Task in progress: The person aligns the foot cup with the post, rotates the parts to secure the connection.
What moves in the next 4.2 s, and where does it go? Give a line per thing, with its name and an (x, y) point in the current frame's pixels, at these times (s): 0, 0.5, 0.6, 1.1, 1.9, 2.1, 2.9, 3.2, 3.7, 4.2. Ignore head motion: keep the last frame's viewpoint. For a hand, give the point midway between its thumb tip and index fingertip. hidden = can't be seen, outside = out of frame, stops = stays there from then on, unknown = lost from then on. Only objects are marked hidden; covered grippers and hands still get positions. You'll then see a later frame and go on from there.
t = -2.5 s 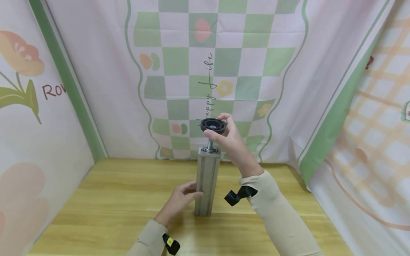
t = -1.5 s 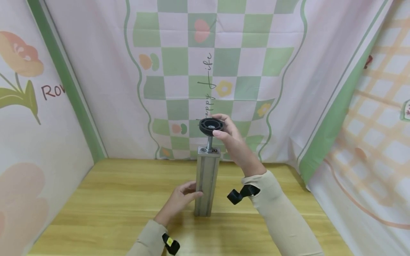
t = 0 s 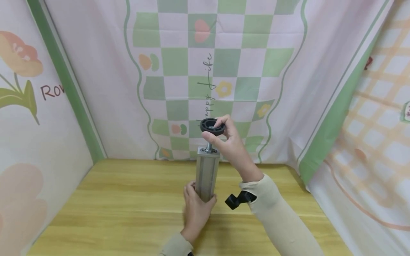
black foot cup with threaded stem: (212, 129) (212, 129) (215, 128) (235, 129) (247, 156) (249, 167) (244, 197) (240, 207) (237, 213) (237, 213)
silver aluminum profile post: (206, 186) (205, 185) (205, 185) (206, 181) (193, 184) (187, 184) (180, 198) (178, 204) (177, 208) (177, 209)
left hand: (215, 189) (215, 188) (215, 188) (212, 187) (197, 186) (192, 186) (189, 200) (187, 204) (187, 208) (188, 209)
right hand: (219, 130) (221, 124) (222, 122) (242, 122) (253, 148) (256, 158) (253, 192) (250, 201) (248, 209) (249, 207)

